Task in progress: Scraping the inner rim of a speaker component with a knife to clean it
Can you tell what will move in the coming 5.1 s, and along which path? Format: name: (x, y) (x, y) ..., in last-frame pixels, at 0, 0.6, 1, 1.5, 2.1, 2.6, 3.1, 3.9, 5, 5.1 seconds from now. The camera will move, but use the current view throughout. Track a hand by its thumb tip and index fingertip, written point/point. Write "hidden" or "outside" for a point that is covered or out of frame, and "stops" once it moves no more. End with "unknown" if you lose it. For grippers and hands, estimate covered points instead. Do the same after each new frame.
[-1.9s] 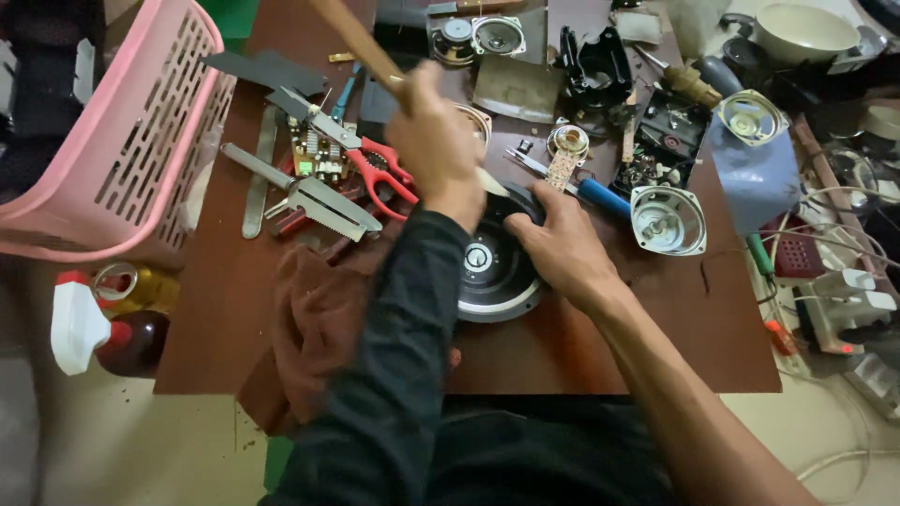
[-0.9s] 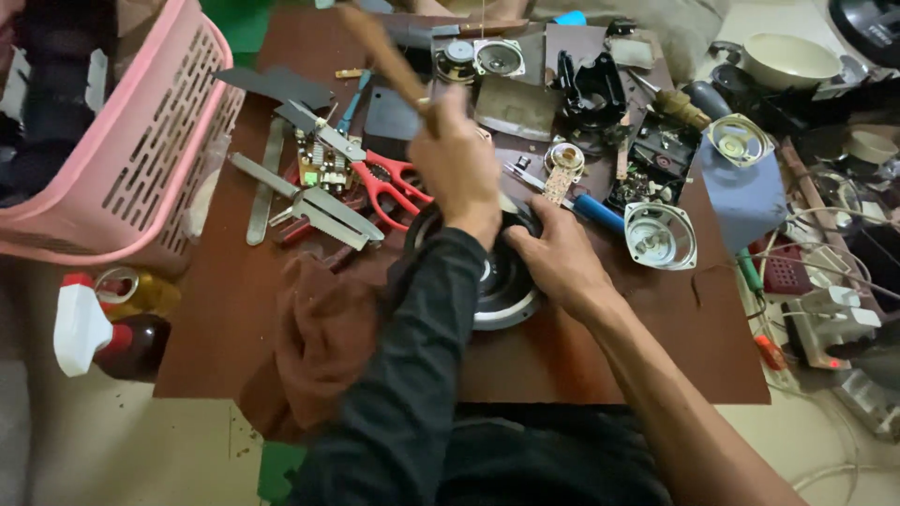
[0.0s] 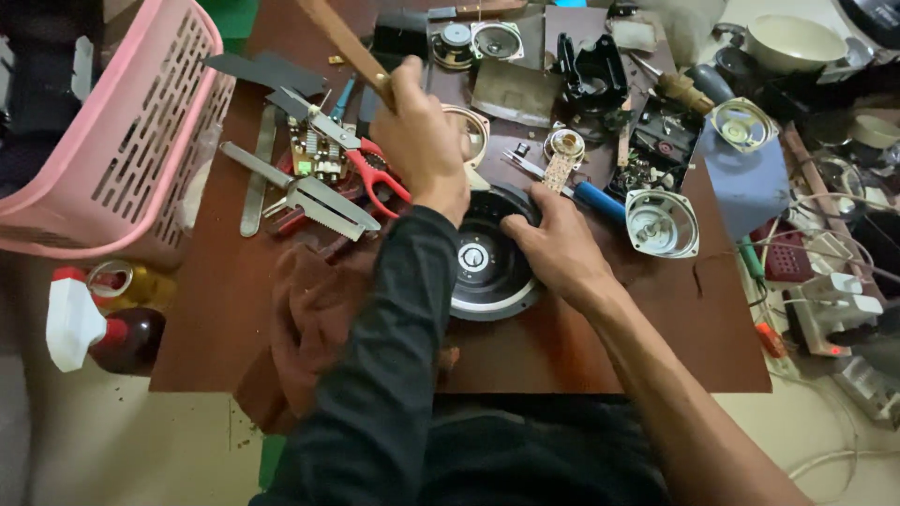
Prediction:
wooden-handled knife: (384, 86) (402, 83) (394, 77) (394, 77) (398, 80) (391, 81) (390, 83) (386, 89) (432, 243) (444, 245)
left hand: (415, 65)/(420, 103) (430, 61)/(433, 109) (425, 59)/(431, 105) (427, 59)/(437, 96) (432, 60)/(440, 102) (424, 58)/(433, 101) (421, 59)/(436, 109) (417, 70)/(434, 112) (465, 186)/(469, 199) (484, 196)/(474, 214)
right hand: (511, 223)/(505, 215) (510, 221)/(516, 226) (514, 222)/(519, 224) (512, 222)/(516, 226) (511, 223)/(521, 227) (512, 221)/(518, 227) (513, 223)/(514, 226) (511, 222)/(511, 223) (501, 232)/(521, 209) (510, 235)/(523, 209)

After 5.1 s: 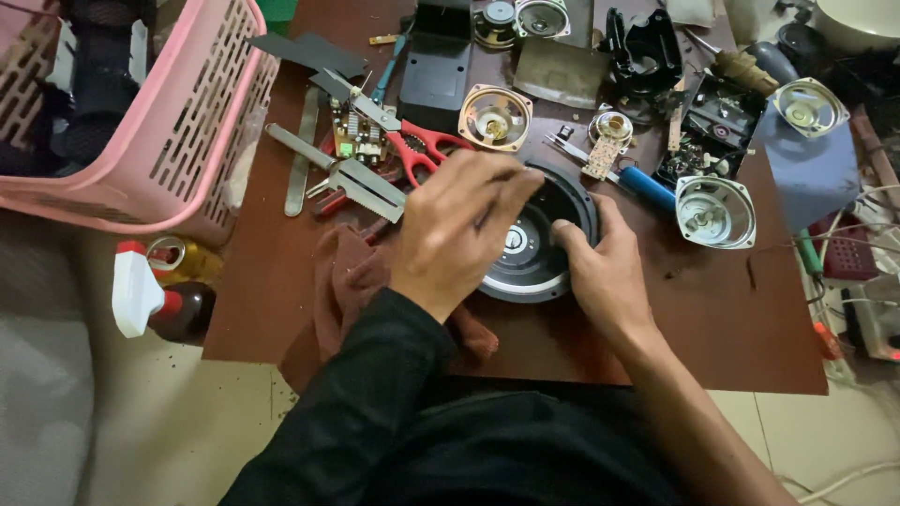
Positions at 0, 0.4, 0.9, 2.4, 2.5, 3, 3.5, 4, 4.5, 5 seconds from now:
wooden-handled knife: (492, 228) (510, 263) (564, 293) (439, 244) (366, 238) (381, 156) (395, 212) (384, 266) (420, 228) (461, 269)
left hand: (537, 178)/(525, 197) (536, 206)/(534, 187) (577, 240)/(575, 226) (522, 168)/(527, 166) (424, 160)/(431, 160) (471, 179)/(469, 166) (460, 183)/(469, 173) (435, 219)/(440, 204) (453, 200)/(455, 211) (442, 234)/(447, 240)
right hand: (555, 221)/(569, 194) (565, 223)/(575, 193) (575, 227)/(572, 191) (566, 223)/(582, 188) (567, 223)/(582, 189) (547, 207)/(570, 177) (463, 235)/(571, 159) (446, 255)/(546, 156) (446, 260)/(534, 160) (452, 241)/(529, 158)

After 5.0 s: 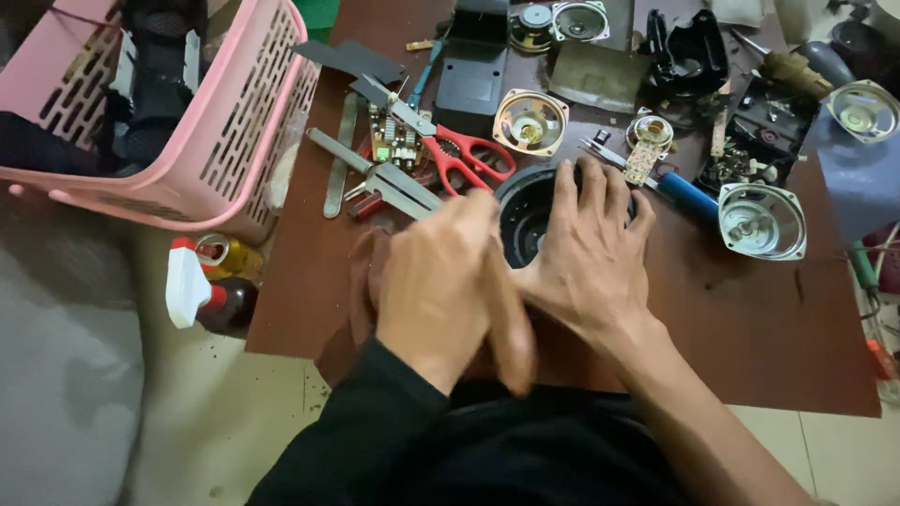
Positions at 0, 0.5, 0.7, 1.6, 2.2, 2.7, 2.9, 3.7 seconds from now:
wooden-handled knife: (496, 274) (534, 278) (513, 314) (529, 317) (492, 263) (459, 277) (479, 256) (491, 276)
left hand: (479, 239)/(483, 245) (518, 229)/(524, 226) (495, 255)/(499, 261) (513, 261)/(516, 263) (518, 225)/(517, 213) (493, 238)/(471, 235) (502, 231)/(495, 224) (479, 245)/(493, 237)
right hand: (487, 246)/(565, 164) (515, 249)/(561, 165) (501, 255)/(569, 165) (520, 247)/(568, 165) (494, 254)/(563, 166) (494, 287)/(547, 164) (497, 291)/(544, 165) (505, 293)/(540, 166)

